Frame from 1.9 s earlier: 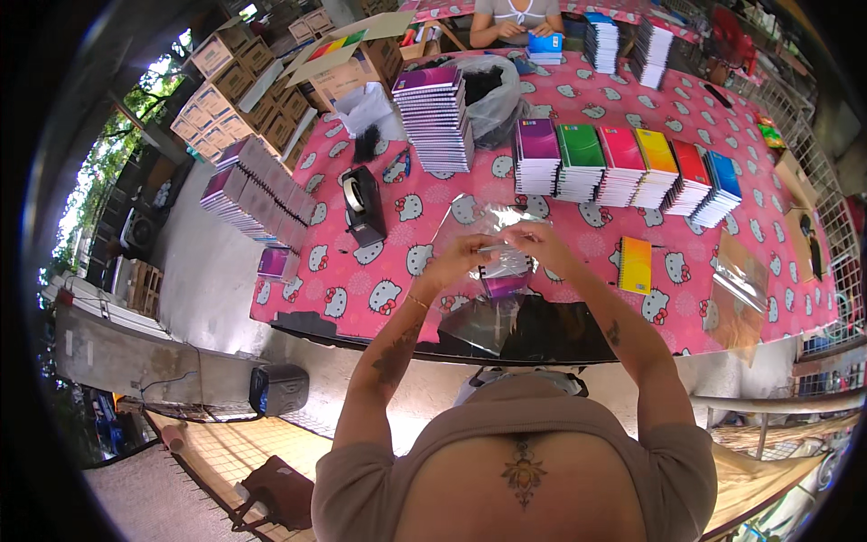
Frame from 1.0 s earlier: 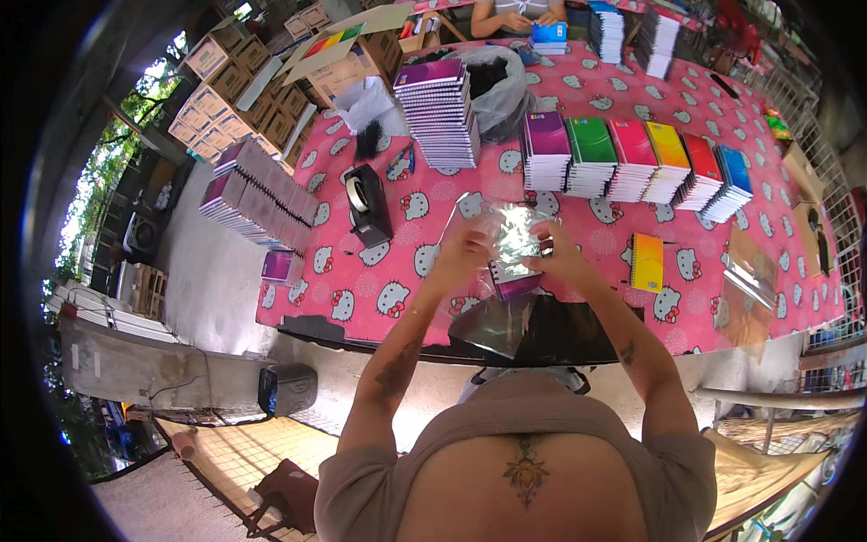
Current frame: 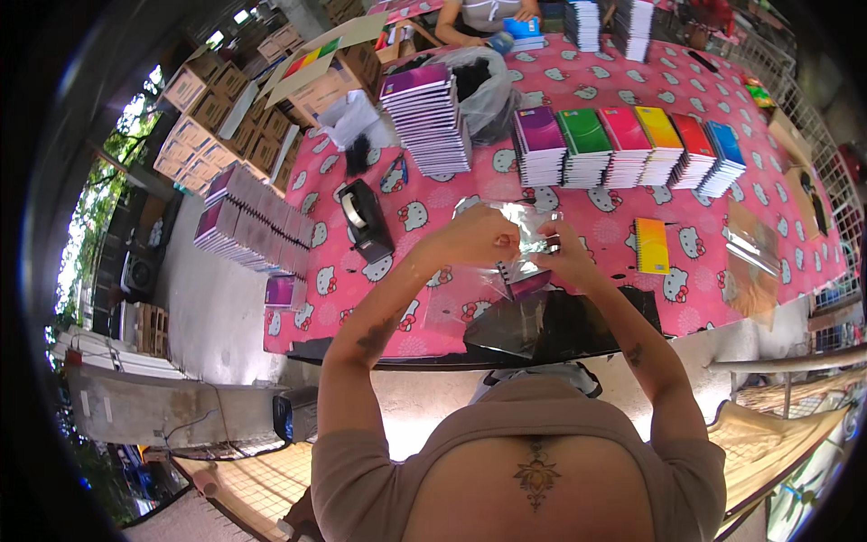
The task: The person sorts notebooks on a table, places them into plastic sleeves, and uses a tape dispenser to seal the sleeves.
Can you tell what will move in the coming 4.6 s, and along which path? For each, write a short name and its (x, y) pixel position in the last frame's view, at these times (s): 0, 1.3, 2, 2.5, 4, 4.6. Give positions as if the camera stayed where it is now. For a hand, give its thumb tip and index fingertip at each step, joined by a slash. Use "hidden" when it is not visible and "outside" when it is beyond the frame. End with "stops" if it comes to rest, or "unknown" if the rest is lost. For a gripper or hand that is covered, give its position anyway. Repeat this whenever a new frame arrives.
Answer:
plastic-wrapped notebook pack with purple cover: (524, 267) (539, 279) (490, 300) (501, 298) (531, 300) (528, 297)
left hand: (510, 255)/(502, 244) (497, 268)/(499, 255) (358, 242)/(359, 242) (449, 272)/(451, 262) (511, 289)/(512, 260) (521, 273)/(516, 262)
right hand: (533, 260)/(539, 234) (545, 265)/(536, 241) (502, 300)/(501, 272) (511, 299)/(514, 274) (540, 285)/(528, 266) (537, 283)/(532, 257)

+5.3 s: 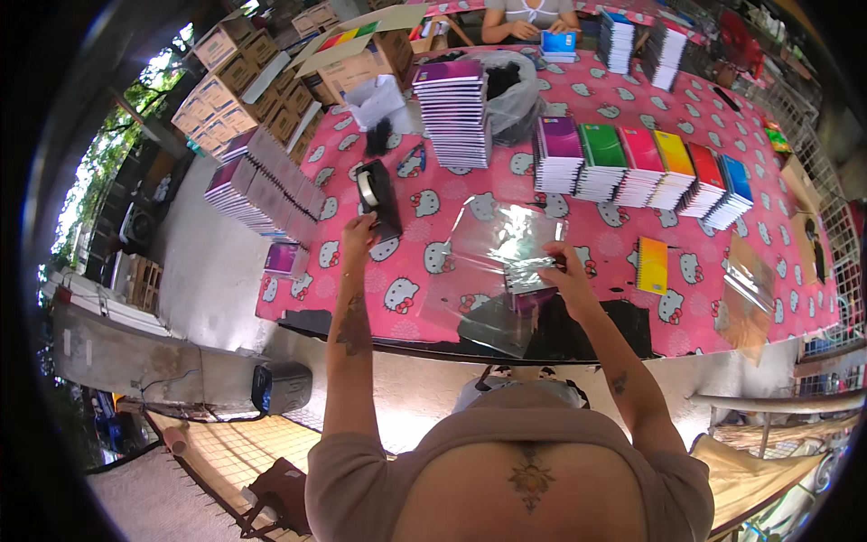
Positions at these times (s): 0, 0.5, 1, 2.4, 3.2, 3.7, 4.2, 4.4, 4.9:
plastic-wrapped notebook pack with purple cover: (530, 280) (531, 279) (528, 273) (263, 262) (287, 250) stops
yellow spiral notebook: (653, 266) (653, 266) (653, 266) (653, 266) (653, 266) (649, 256) (733, 260) stops
blue spiral notebook: (737, 178) (737, 178) (737, 178) (737, 178) (737, 178) (737, 209) (714, 295) stops
red spiral notebook: (706, 165) (706, 165) (706, 165) (706, 165) (706, 165) (706, 165) (731, 165) (730, 190) (732, 275)
pink spiral notebook: (641, 150) (641, 150) (641, 150) (641, 150) (641, 150) (641, 150) (664, 147) (666, 156) (713, 280)
left hand: (373, 211)/(372, 215) (356, 228)/(351, 231) (513, 260)/(514, 254) (256, 265)/(268, 277) (494, 249)/(489, 233) (621, 265)/(608, 248) (656, 209)/(663, 181) (643, 170)/(646, 151) (643, 220)/(636, 210)
right hand: (540, 272)/(545, 249) (540, 274)/(545, 248) (536, 274)/(540, 247) (609, 285)/(625, 260) (680, 251)/(699, 232) (719, 241)/(720, 231) (695, 193)/(703, 169) (709, 215)/(711, 201) (669, 225)/(668, 210)

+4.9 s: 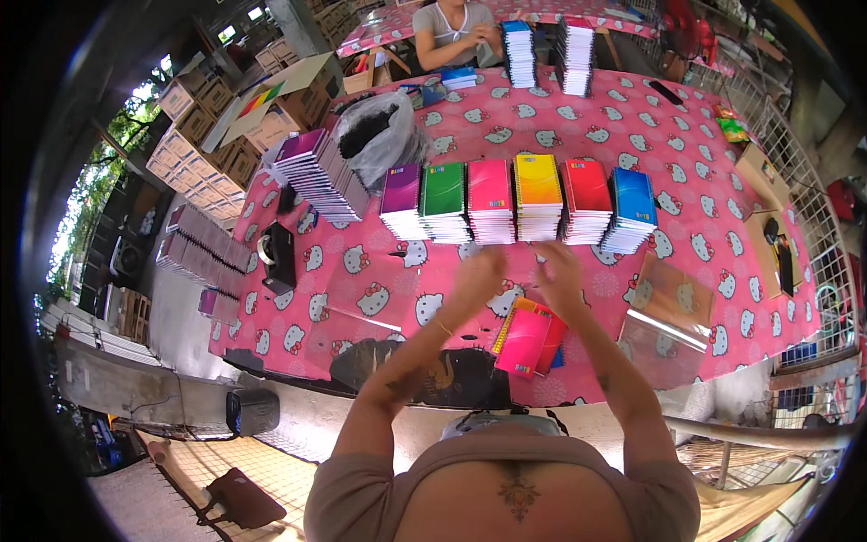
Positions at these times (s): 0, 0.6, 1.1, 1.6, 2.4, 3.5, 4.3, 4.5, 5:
green spiral notebook: (443, 188) (504, 357) (524, 337) hidden hidden hidden hidden hidden hidden
yellow spiral notebook: (538, 179) (538, 179) (537, 186) (520, 341) (520, 341) hidden hidden hidden hidden
red spiral notebook: (587, 184) (587, 184) (581, 229) (549, 354) (549, 354) hidden hidden hidden hidden
purple spiral notebook: (401, 188) (401, 188) (401, 188) (401, 188) (396, 207) (499, 339) hidden hidden hidden
green spiral notebook: hidden (443, 193) (443, 193) (443, 193) (447, 187) (505, 385) hidden hidden hidden
bundle of assorted spiral notebooks: hidden hidden hidden hidden hidden (498, 344) (353, 337) (349, 343) (345, 349)
left hand: (504, 262)/(499, 251) (515, 315)/(512, 313) (523, 206)/(526, 190) (462, 240)/(449, 231) (379, 218)/(375, 223) (465, 340)/(468, 317) (360, 357)/(343, 320) (364, 363)/(347, 325) (342, 367)/(317, 323)
right hand: (540, 264)/(536, 248) (560, 327)/(546, 318) (577, 264)/(572, 249) (585, 324)/(583, 316) (434, 223)/(425, 199) (505, 329)/(506, 322) (352, 359)/(377, 313) (341, 366)/(361, 318) (346, 369)/(360, 326)

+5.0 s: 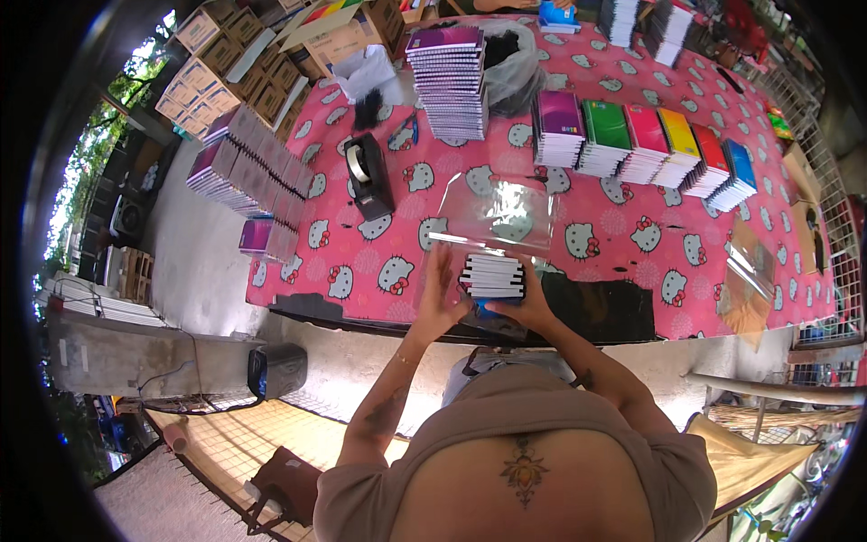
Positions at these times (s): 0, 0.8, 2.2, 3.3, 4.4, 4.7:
bundle of assorted spiral notebooks: (494, 280) (485, 237) (494, 244) (493, 241) (498, 243) (492, 237)
clear plastic wrapping sheet: (492, 237) (492, 237) (489, 264) (486, 249) (497, 233) (500, 232)
left hand: (478, 305)/(451, 251) (479, 228)/(456, 229) (397, 279)/(398, 277) (441, 242)/(443, 241) (492, 196)/(498, 182) (493, 194)/(496, 182)
right hand: (487, 306)/(506, 255) (527, 284)/(543, 233) (511, 310)/(512, 302) (513, 263)/(518, 253) (467, 284)/(467, 259) (465, 284)/(463, 257)

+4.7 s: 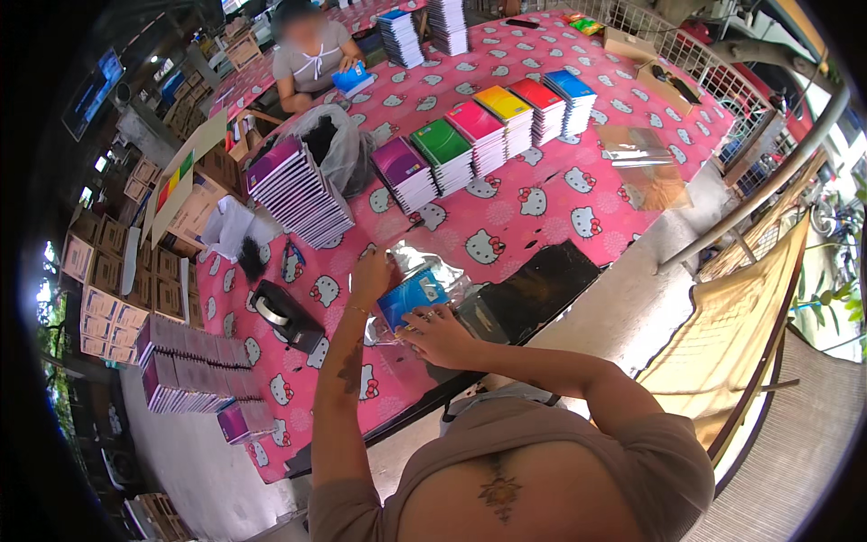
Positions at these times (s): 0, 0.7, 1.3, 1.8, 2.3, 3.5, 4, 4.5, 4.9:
bundle of assorted spiral notebooks: (413, 299) (416, 302) (418, 302) (424, 297) (421, 300) (419, 276) (406, 299) stops
clear plastic wrapping sheet: (416, 291) (412, 298) (405, 301) (403, 303) (401, 305) (412, 286) (387, 309) (376, 307) (379, 305)
left hand: (389, 265)/(385, 254) (413, 309)/(414, 300) (422, 319)/(414, 301) (310, 346)/(299, 344) (308, 358)/(310, 355) (417, 320)/(398, 304) (378, 337)/(346, 319) (307, 349)/(307, 346) (366, 328)/(364, 315)
right hand: (420, 352)/(401, 332) (428, 351)/(415, 331) (439, 316)/(419, 287) (444, 316)/(429, 301) (442, 320)/(427, 307) (399, 239)/(401, 259) (420, 293)/(411, 286) (397, 322)/(376, 307) (396, 330)/(376, 309)

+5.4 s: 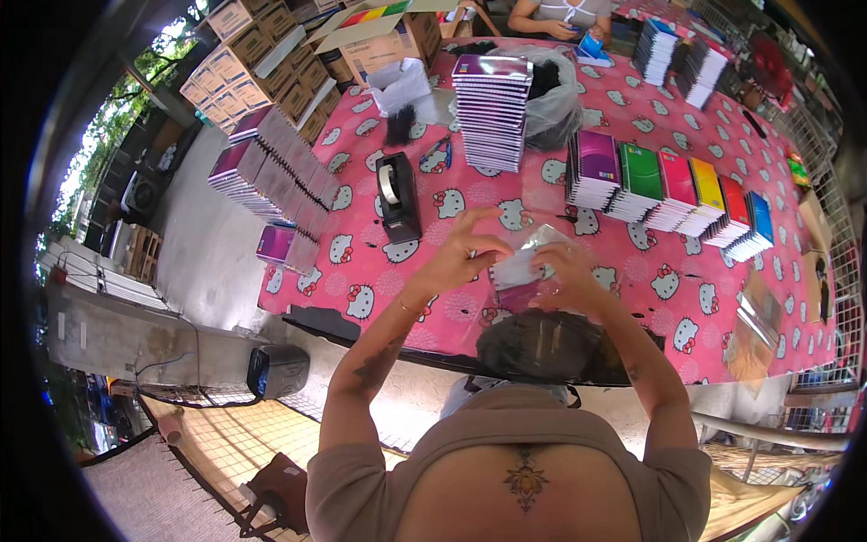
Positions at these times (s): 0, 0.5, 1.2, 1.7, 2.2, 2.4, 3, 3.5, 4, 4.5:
left hand: (500, 260)/(507, 254) (507, 256)/(494, 227) (498, 287)/(499, 269) (507, 262)/(499, 257) (407, 212)/(392, 205) (396, 211)/(394, 211) (450, 246)/(448, 239) (503, 254)/(504, 253) (516, 267)/(508, 224) (508, 295)/(484, 255)
right hand: (536, 301)/(536, 262) (529, 250)/(524, 234) (521, 288)/(518, 273) (521, 273)/(524, 248) (520, 268)/(533, 241) (530, 265)/(540, 241) (528, 265)/(537, 244) (518, 266)/(532, 240) (522, 311)/(533, 291) (536, 309)/(545, 271)

